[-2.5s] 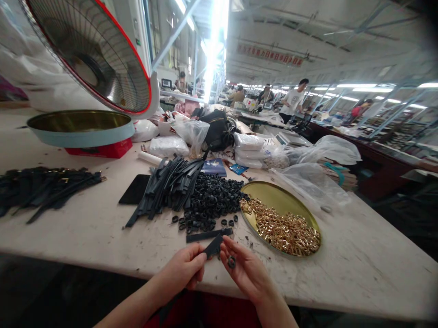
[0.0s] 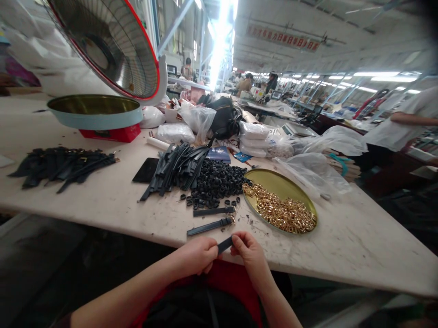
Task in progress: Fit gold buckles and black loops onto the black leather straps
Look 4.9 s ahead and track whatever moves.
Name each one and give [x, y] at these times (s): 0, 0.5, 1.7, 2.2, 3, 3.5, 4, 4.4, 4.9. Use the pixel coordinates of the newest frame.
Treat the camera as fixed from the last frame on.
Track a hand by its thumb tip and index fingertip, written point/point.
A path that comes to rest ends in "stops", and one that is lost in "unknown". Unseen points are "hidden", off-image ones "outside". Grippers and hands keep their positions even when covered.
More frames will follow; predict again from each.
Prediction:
black leather strap: [223, 245] [232, 233] hidden hidden [229, 235] [222, 229] [219, 238] stops
gold buckle: hidden hidden hidden hidden [224, 235] [219, 236] [213, 242] [215, 242] [219, 245]
left hand: [218, 250]/[218, 263] [225, 235]/[224, 239] unknown
right hand: [232, 236]/[232, 239] [225, 232]/[225, 234] unknown

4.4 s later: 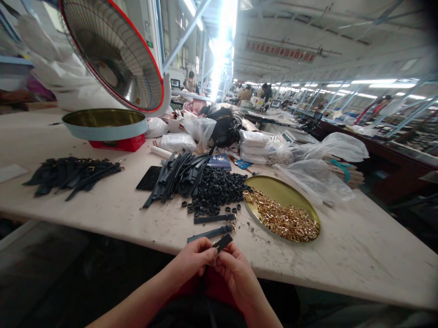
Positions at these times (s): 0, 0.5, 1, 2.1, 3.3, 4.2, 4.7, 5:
black leather strap: [219, 245] [219, 245] [222, 247] [215, 218] [218, 244] [217, 246] [218, 257] [216, 271]
gold buckle: [215, 249] [218, 252] [218, 250] hidden [216, 244] [226, 240] hidden hidden
small black loop: hidden hidden hidden [235, 202] [228, 236] hidden hidden hidden
left hand: [219, 250]/[214, 256] [220, 250]/[213, 254] [220, 251]/[215, 258] [216, 219]/[215, 226] [219, 251]/[224, 239] [219, 244]/[217, 244] [219, 264]/[224, 260] [217, 278]/[221, 273]
right hand: [216, 256]/[217, 245] [223, 243]/[221, 247] [224, 248]/[221, 249] [234, 206]/[234, 208] [226, 239]/[223, 241] [223, 241]/[222, 245] [225, 248]/[227, 248] [222, 264]/[220, 268]

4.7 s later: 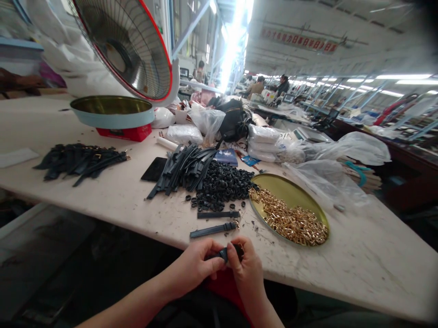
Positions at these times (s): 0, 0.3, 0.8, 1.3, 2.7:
black leather strap: [222, 255] [219, 270] [222, 268] [228, 246] hidden
left hand: [223, 263]/[227, 259] [220, 277]/[224, 272] [221, 272]/[217, 286] [228, 248]/[224, 261] [150, 186]/[157, 184]
right hand: [229, 247]/[231, 246] [225, 263]/[223, 267] [229, 266]/[225, 268] [234, 246]/[231, 247] [235, 235]/[239, 225]

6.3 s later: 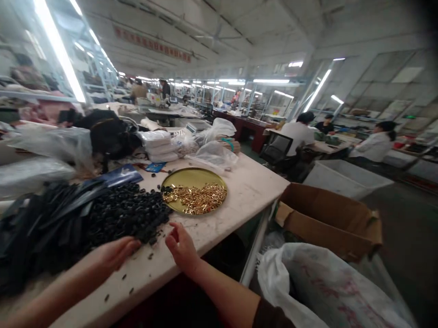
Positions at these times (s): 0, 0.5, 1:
black leather strap: hidden [132, 326] [116, 311]
right hand: [165, 238]/[166, 230] [170, 259]/[173, 276] [156, 258]/[161, 268]

